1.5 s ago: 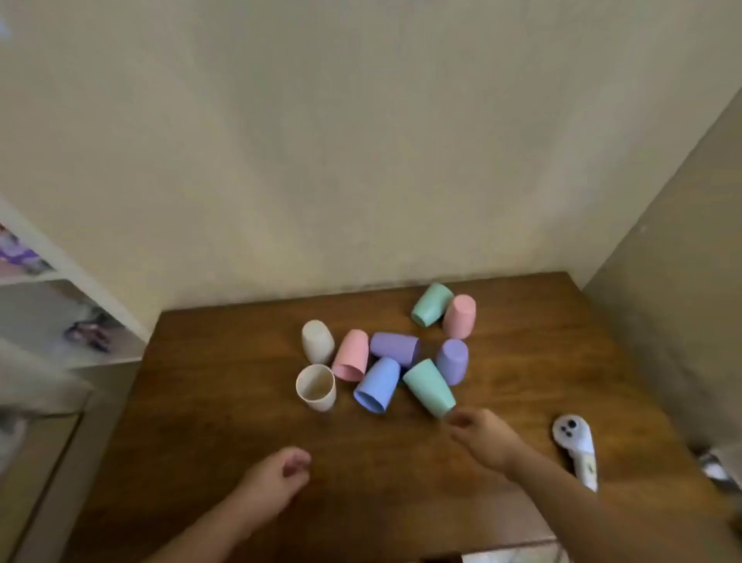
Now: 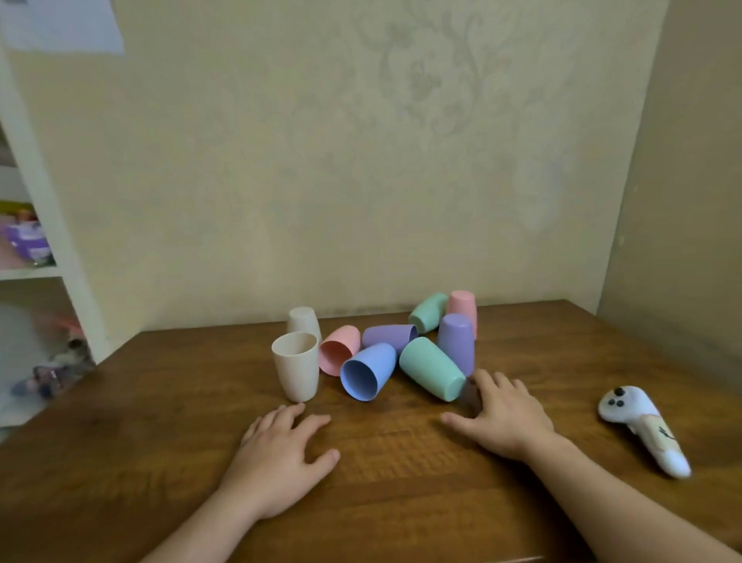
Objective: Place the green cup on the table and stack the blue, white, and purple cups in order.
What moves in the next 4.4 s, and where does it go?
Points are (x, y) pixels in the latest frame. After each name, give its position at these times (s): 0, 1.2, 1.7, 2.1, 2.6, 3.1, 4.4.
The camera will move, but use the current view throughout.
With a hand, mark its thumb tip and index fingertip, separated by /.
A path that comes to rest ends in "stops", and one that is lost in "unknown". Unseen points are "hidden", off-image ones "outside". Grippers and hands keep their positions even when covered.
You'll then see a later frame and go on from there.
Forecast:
green plastic cup: (432, 369) (327, 381) (329, 398) (332, 396) (371, 375) (367, 387) (387, 382)
blue plastic cup: (369, 371) (369, 371) (369, 371) (374, 369) (420, 340) (368, 342) (385, 340)
left hand: (340, 441)/(331, 408) (352, 385)/(319, 347) (348, 404)/(318, 368) (351, 410)/(318, 363) (391, 392)/(362, 357) (391, 401)/(367, 356) (323, 353)/(270, 330)
right hand: (440, 415)/(468, 390) (384, 412)/(399, 369) (392, 362)/(345, 334) (379, 390)/(364, 346) (395, 326)/(421, 321) (342, 361)/(360, 330) (364, 380)/(386, 342)

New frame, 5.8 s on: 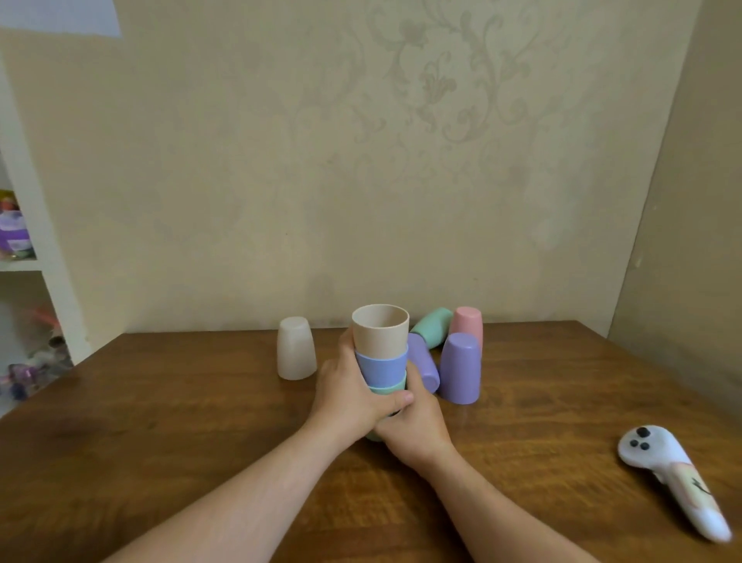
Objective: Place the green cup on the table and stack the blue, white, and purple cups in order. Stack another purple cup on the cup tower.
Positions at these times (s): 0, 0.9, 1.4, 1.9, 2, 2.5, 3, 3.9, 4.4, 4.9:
green plastic cup: (385, 404) (315, 400) (316, 403) (327, 406) (328, 405) (328, 404) stops
blue plastic cup: (381, 370) (315, 365) (314, 366) (327, 367) stops
white plastic cup: (380, 332) (310, 330) (309, 332) (321, 333) stops
purple plastic cup: (460, 368) (453, 347) (453, 372) (462, 353) (450, 315) (321, 294) (329, 297) stops
purple plastic cup: (423, 361) (423, 361) (423, 361) (423, 361) (423, 361) (423, 361) (423, 361) (393, 360) (420, 368) (332, 221)
left hand: (418, 400)/(367, 338) (346, 396)/(302, 351) (346, 401)/(298, 355) (346, 399)/(308, 353) (348, 399)/(310, 355) (346, 394)/(311, 350) (346, 396)/(316, 363) (343, 395)/(304, 353) stops
right hand: (365, 412)/(379, 371) (435, 357)/(451, 321) (454, 386)/(468, 352) (438, 355)/(467, 348) (432, 295)/(458, 296) (295, 316)/(330, 272) (339, 288)/(357, 272) (396, 385)/(429, 322) (401, 400)/(438, 344) (326, 231)/(376, 179)

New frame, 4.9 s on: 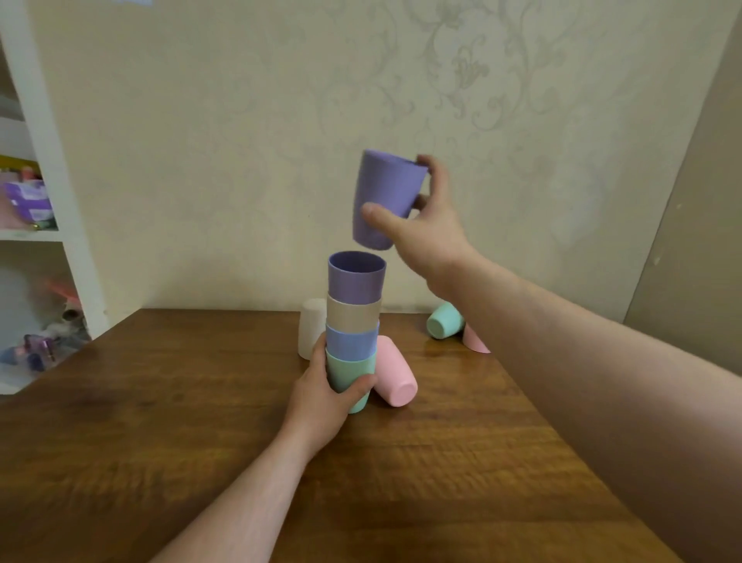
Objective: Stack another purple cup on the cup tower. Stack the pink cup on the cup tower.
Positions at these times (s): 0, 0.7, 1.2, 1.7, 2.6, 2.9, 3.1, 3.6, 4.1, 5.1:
green plastic cup: (350, 378) (351, 378) (354, 375) (372, 379) (387, 378) stops
blue plastic cup: (351, 345) (352, 344) (354, 344) (373, 347) (387, 348) (388, 345) (388, 343) (388, 347) (388, 345) (395, 346)
white plastic cup: (352, 316) (354, 316) (355, 316) (373, 319) (388, 322) (388, 318) (388, 315) (387, 320) (388, 319) (407, 320)
purple plastic cup: (356, 279) (355, 286) (357, 285) (374, 287) (387, 291) (387, 287) (388, 285) (386, 291) (389, 291) (391, 283)
purple plastic cup: (386, 197) (356, 245) (362, 245) (382, 247) (398, 246) (399, 243) (399, 243) (397, 245) (410, 257) (403, 246)
white plastic cup: (312, 327) (312, 327) (312, 327) (312, 327) (325, 334) (334, 320) (332, 318) (388, 119) (411, 206) (402, 209)
pink plastic cup: (394, 373) (389, 367) (410, 346) (419, 347) stops
left hand: (373, 373)/(331, 329) (372, 374)/(331, 326) (376, 391)/(340, 346) (391, 404)/(350, 364) (315, 329)/(339, 324) (323, 343)/(327, 304) (344, 342)/(314, 314) (404, 127)/(335, 71) (425, 231)/(379, 164) (432, 280)/(379, 240)
right hand: (368, 210)/(418, 160) (364, 395)/(394, 312) (410, 369)/(434, 327) (386, 393)/(414, 331) (373, 391)/(397, 331) stops

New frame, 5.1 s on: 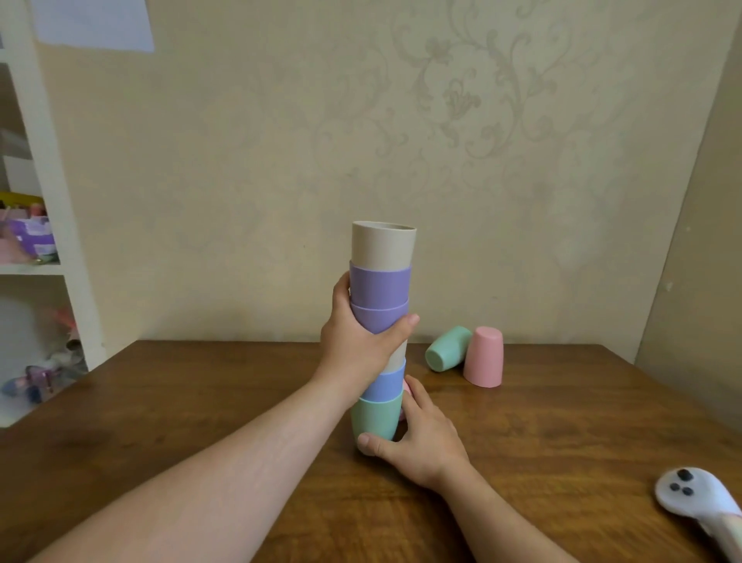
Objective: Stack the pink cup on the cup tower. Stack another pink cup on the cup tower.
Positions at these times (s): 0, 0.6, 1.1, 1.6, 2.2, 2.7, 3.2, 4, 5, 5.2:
blue plastic cup: (383, 387) (385, 388) (375, 381) (374, 384) (371, 387) (376, 388) (365, 371) (370, 365) (368, 378) (370, 375)
white plastic cup: (395, 359) (395, 362) (383, 357) (383, 357) (378, 359) (386, 360) (364, 346) (371, 340) (369, 350) (371, 348)
purple plastic cup: (379, 319) (380, 324) (389, 332) (393, 325) (389, 330) (375, 324) (364, 319) (371, 314) stops
white plastic cup: (383, 246) (388, 251) (386, 250) (380, 250) (377, 251) (371, 260) (365, 253) (374, 250) (388, 255) (390, 252)
pink plastic cup: (407, 389) (407, 389) (408, 373) (419, 363) (394, 156) (379, 201) (367, 208) (376, 210) (376, 204) (378, 203)
pink plastic cup: (483, 356) (483, 356) (483, 356) (483, 356) (483, 356) (483, 356) (483, 356) (461, 372) (469, 306) (458, 139)
left hand: (418, 318)/(365, 275) (411, 325)/(375, 294) (416, 299)/(371, 273) (411, 269)/(372, 253) (404, 272)/(370, 252) (412, 303)/(367, 257) (396, 379)/(356, 346) (398, 375)/(365, 342) (407, 216)/(360, 196) (401, 214)/(376, 217)
right hand: (357, 437)/(388, 367) (402, 421)/(398, 410) (387, 407)/(412, 369) (385, 375)/(429, 353) (381, 166)/(427, 106) (351, 220)/(387, 184) (450, 218)/(467, 207) (453, 387)/(480, 354) (450, 300)/(492, 267) (442, 130)/(489, 102)

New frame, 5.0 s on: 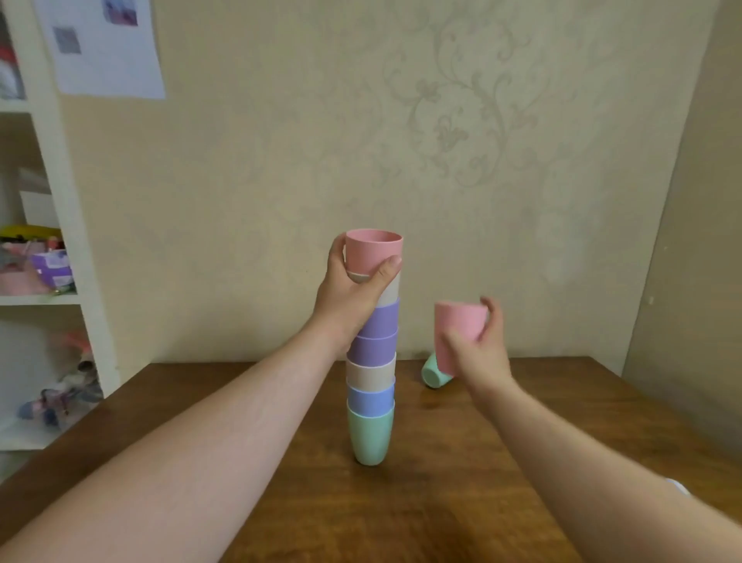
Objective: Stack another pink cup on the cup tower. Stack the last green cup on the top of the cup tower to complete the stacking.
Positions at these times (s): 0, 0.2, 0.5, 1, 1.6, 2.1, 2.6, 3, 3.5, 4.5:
green plastic cup: (370, 438) (371, 435) (371, 431) (373, 429) (375, 407) (373, 409) (373, 422) (372, 420) (372, 417) (372, 379)
blue plastic cup: (370, 403) (372, 399) (373, 398) (376, 396) (378, 375) (377, 381) (375, 388) (376, 387) (380, 385) (372, 359)
white plastic cup: (370, 377) (372, 375) (373, 372) (386, 374) (386, 355) (385, 361) (384, 367) (384, 367) (387, 367) (372, 337)
purple plastic cup: (372, 349) (374, 347) (376, 347) (375, 339) (374, 323) (376, 330) (372, 334) (375, 333) (373, 335) (372, 315)
purple plastic cup: (380, 320) (383, 317) (387, 317) (375, 314) (372, 301) (376, 308) (372, 308) (375, 308) (373, 306) (373, 290)
white plastic cup: (385, 291) (387, 287) (391, 285) (375, 283) (372, 273) (375, 279) (372, 279) (375, 280) (373, 276) (374, 264)
pink plastic cup: (373, 252) (375, 251) (367, 254) (375, 250) (371, 243) (376, 250) (372, 249) (374, 250) (367, 250) (374, 237)
pink plastic cup: (458, 335) (443, 186) (370, 195) (377, 213) (371, 212) (378, 215) (372, 215) stops
green plastic cup: (435, 371) (435, 371) (435, 371) (435, 371) (442, 366) (431, 364) (450, 186) (374, 157) (374, 176) (374, 178)
left hand: (401, 259)/(359, 236) (396, 254)/(373, 255) (396, 253)/(371, 256) (405, 335)/(373, 306) (397, 322)/(371, 300) (400, 333)/(374, 303) (404, 345)/(366, 299) (404, 344)/(364, 293) (405, 350)/(362, 297) (380, 404)/(362, 361)
right hand: (442, 328)/(480, 295) (430, 184)/(471, 155) (351, 217)/(388, 173) (405, 210)/(409, 200) (433, 344)/(477, 331) (420, 389)/(437, 368) (425, 196)/(485, 156) (363, 191)/(394, 132) (352, 227)/(398, 177) (358, 388)/(374, 354)

